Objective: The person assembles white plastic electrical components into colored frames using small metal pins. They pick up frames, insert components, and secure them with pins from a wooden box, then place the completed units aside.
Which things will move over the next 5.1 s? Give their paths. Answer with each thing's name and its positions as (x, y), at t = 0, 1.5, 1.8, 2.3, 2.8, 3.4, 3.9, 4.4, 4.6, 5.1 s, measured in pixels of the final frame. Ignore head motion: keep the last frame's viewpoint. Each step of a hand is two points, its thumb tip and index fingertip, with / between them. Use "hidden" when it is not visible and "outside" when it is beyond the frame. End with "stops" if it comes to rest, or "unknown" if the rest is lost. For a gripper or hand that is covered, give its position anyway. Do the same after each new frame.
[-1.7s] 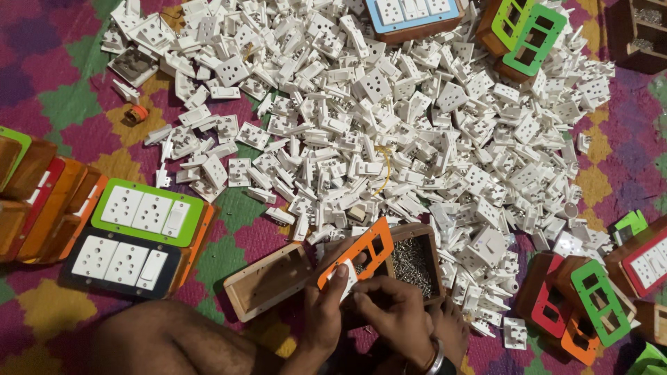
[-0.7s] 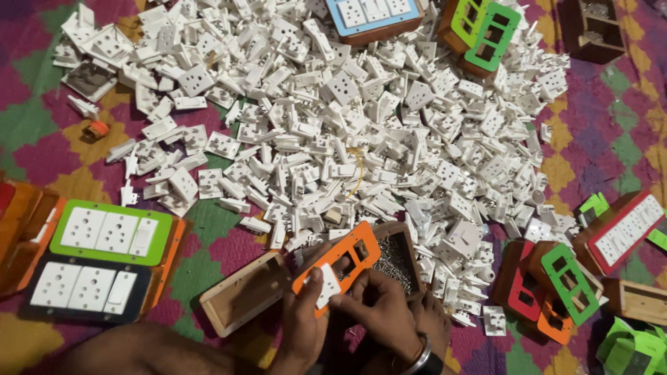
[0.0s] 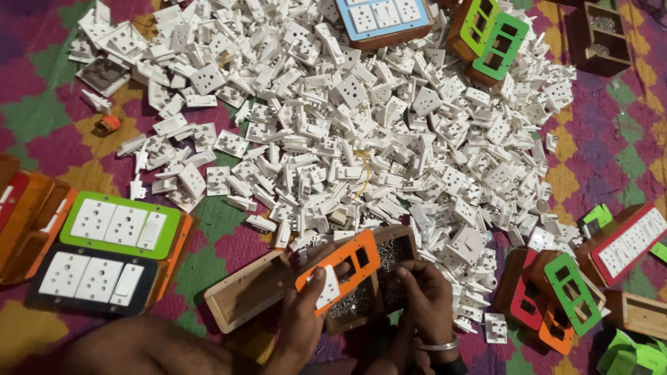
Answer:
orange switchboard frame: (339, 272) (354, 278) (357, 277) (356, 277) (375, 273) (323, 230) (334, 236) (342, 241) (344, 241) (337, 241)
white socket: (324, 286) (334, 295) (336, 297) (334, 290) (355, 285) (310, 253) (321, 258) (331, 264) stops
left hand: (320, 270)/(329, 249) (322, 281)/(342, 260) (327, 278)/(352, 258) (314, 272)/(341, 254) (349, 312)/(364, 290) (302, 267)/(302, 245) (315, 270)/(316, 250) (325, 277)/(325, 262) (327, 277)/(328, 264) (321, 279)/(316, 260)
right hand: (400, 271)/(399, 264) (350, 294)/(345, 288) (348, 292)/(347, 284) (389, 268)/(399, 247) (419, 237)/(399, 230) (339, 309)/(339, 302) (352, 289)/(350, 278) (351, 274)/(345, 273) (351, 274)/(348, 273) (342, 275)/(346, 268)

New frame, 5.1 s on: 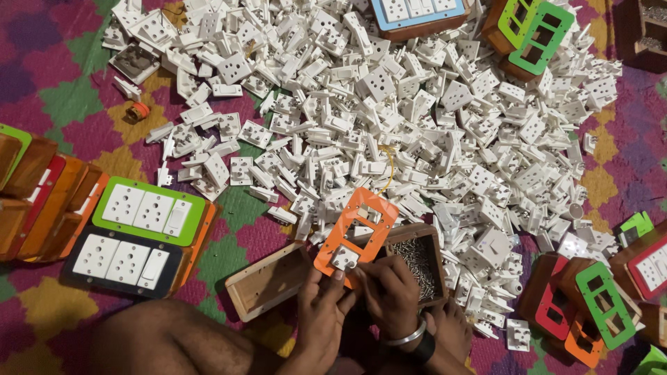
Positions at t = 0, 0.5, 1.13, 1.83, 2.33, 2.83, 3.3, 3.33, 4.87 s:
orange switchboard frame: (355, 236) (350, 228) (345, 226) (376, 246) (376, 268) (386, 256) (382, 258) (383, 258) (377, 247)
white socket: (344, 259) (340, 251) (333, 249) (360, 266) (375, 278) (365, 282) (363, 281) (364, 280) hidden
left hand: (338, 273)/(333, 254) (332, 264)/(330, 247) (327, 260)/(327, 243) (351, 279)/(351, 256) (363, 293)/(365, 269) (357, 288)/(361, 276) (354, 293)/(357, 272) (356, 292)/(358, 270) (353, 274)/(355, 249)
right hand: (359, 271)/(363, 264) (354, 297)/(357, 263) (365, 300)/(366, 289) (388, 280)/(387, 269) unknown

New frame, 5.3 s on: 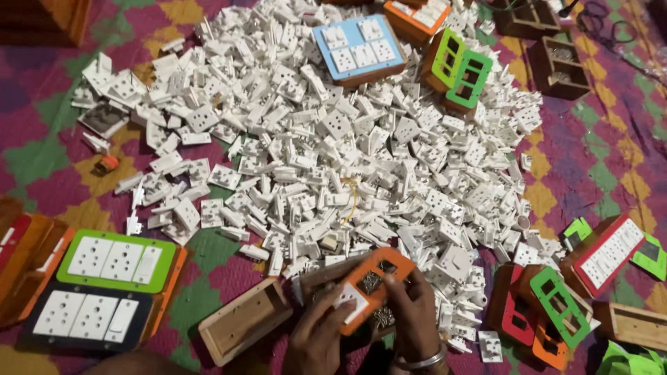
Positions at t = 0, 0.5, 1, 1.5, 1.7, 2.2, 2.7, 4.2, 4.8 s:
orange switchboard frame: (369, 289) (299, 305) (296, 302) (325, 297) (329, 301) (332, 301) (341, 319) (337, 305) (337, 305)
white socket: (350, 302) (286, 321) (283, 320) (319, 323) hidden hidden hidden hidden hidden
left hand: (339, 316)/(352, 298) (313, 316)/(285, 270) (304, 315)/(277, 272) (326, 322)/(306, 274) (328, 322)/(313, 276) (322, 337)/(321, 280) (326, 335)/(335, 285) (329, 322)/(316, 277) (331, 318)/(318, 280)
right hand: (385, 280)/(383, 271) (382, 277)/(378, 280) (430, 235)/(440, 235) (360, 311)/(360, 300) (343, 315)/(349, 308) (339, 337)/(339, 296) (345, 341)/(347, 304) (367, 325)/(361, 317) (352, 321)/(353, 315)

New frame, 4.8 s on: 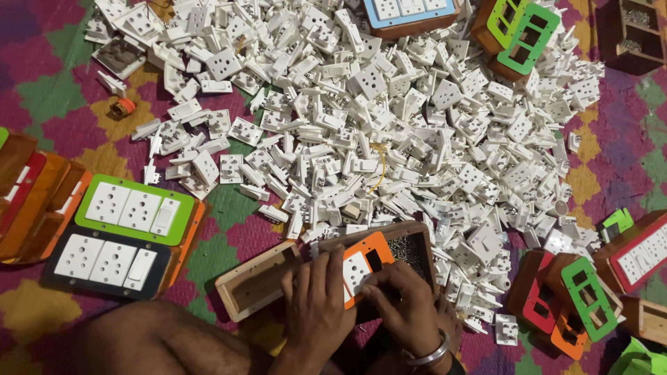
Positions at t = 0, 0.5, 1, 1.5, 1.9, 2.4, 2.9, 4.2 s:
orange switchboard frame: (352, 273) (359, 274) (340, 266) (355, 278) (363, 283) (367, 287) (370, 293) (318, 249)
white socket: (355, 273) (358, 275) (339, 267) (357, 279) (367, 288) (371, 297) (369, 297) (318, 248)
left hand: (344, 285)/(336, 247) (360, 291)/(338, 250) (345, 283)/(317, 240) (353, 299)/(336, 249) (343, 304)/(349, 258) (349, 301)/(358, 265) (357, 317)/(353, 266) (282, 264)/(299, 244)
right hand: (366, 291)/(368, 285) (367, 289)/(393, 261) (396, 272)/(396, 264) (417, 279)/(409, 267) (380, 287)/(376, 278) (375, 285)/(380, 278) (369, 285)/(395, 254) (349, 302)/(347, 292)

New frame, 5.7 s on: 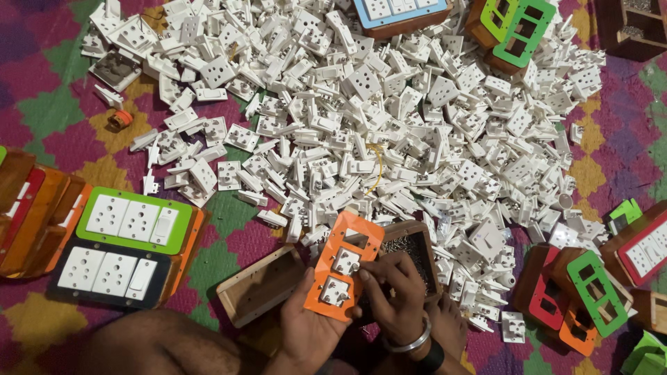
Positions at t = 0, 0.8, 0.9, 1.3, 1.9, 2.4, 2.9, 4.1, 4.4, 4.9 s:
orange switchboard frame: (344, 264) (334, 255) (337, 255) (351, 265) (365, 279) (369, 273) (369, 280) (371, 281) (375, 279) (376, 281)
white socket: (335, 292) (326, 283) (329, 283) (338, 291) (353, 306) (356, 304) (360, 310) (363, 311) hidden hidden
white socket: (346, 262) (336, 253) (338, 253) (353, 264) (368, 283) (371, 284) (375, 284) (375, 285) (382, 285) (383, 287)
left hand: (307, 271)/(339, 260) (298, 267)/(326, 252) (301, 268)/(328, 254) (324, 274)/(337, 255) (348, 288)/(362, 275) (353, 291)/(365, 276) (355, 293)/(364, 279) (359, 295)/(368, 284) (362, 299)/(372, 286) (361, 300)/(374, 288)
right hand: (364, 275)/(367, 267) (365, 296)/(367, 291) (362, 305)/(363, 295) (377, 290)/(375, 282) (375, 284)/(374, 276) (372, 277)/(378, 272) (382, 273)/(390, 270) (385, 276)/(385, 270) (385, 278)/(395, 273) (384, 284)/(397, 280)

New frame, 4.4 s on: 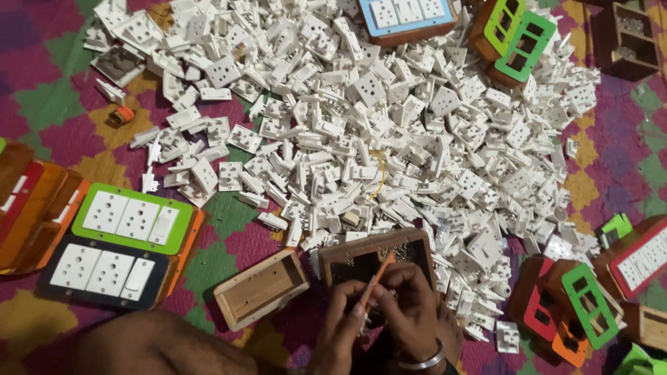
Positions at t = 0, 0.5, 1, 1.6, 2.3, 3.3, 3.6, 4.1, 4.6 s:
orange switchboard frame: (372, 285) (373, 288) (379, 297) (318, 283) (345, 293) (334, 282) (339, 285) (345, 288) (333, 276)
white socket: (378, 292) (380, 294) (378, 296) (318, 282) (350, 293) (334, 283) (341, 285) (348, 289) (333, 277)
white rocker switch: hidden hidden hidden (437, 247) (382, 305) (355, 271) (360, 274) (367, 276) (353, 264)
left hand: (359, 305)/(368, 292) (359, 306)/(370, 295) (382, 332)/(380, 301) (325, 310)/(305, 246) (338, 312)/(337, 260) (336, 309)/(318, 248) (338, 308)/(321, 247) (342, 309)/(328, 258) (337, 301)/(315, 245)
right hand: (382, 285)/(392, 280) (381, 291)/(394, 287) (419, 285)/(419, 268) (419, 229)/(422, 223) (407, 306)/(384, 290) (402, 281)/(399, 272) (401, 283)/(406, 276) (378, 297)/(382, 288) (395, 276)/(399, 259)

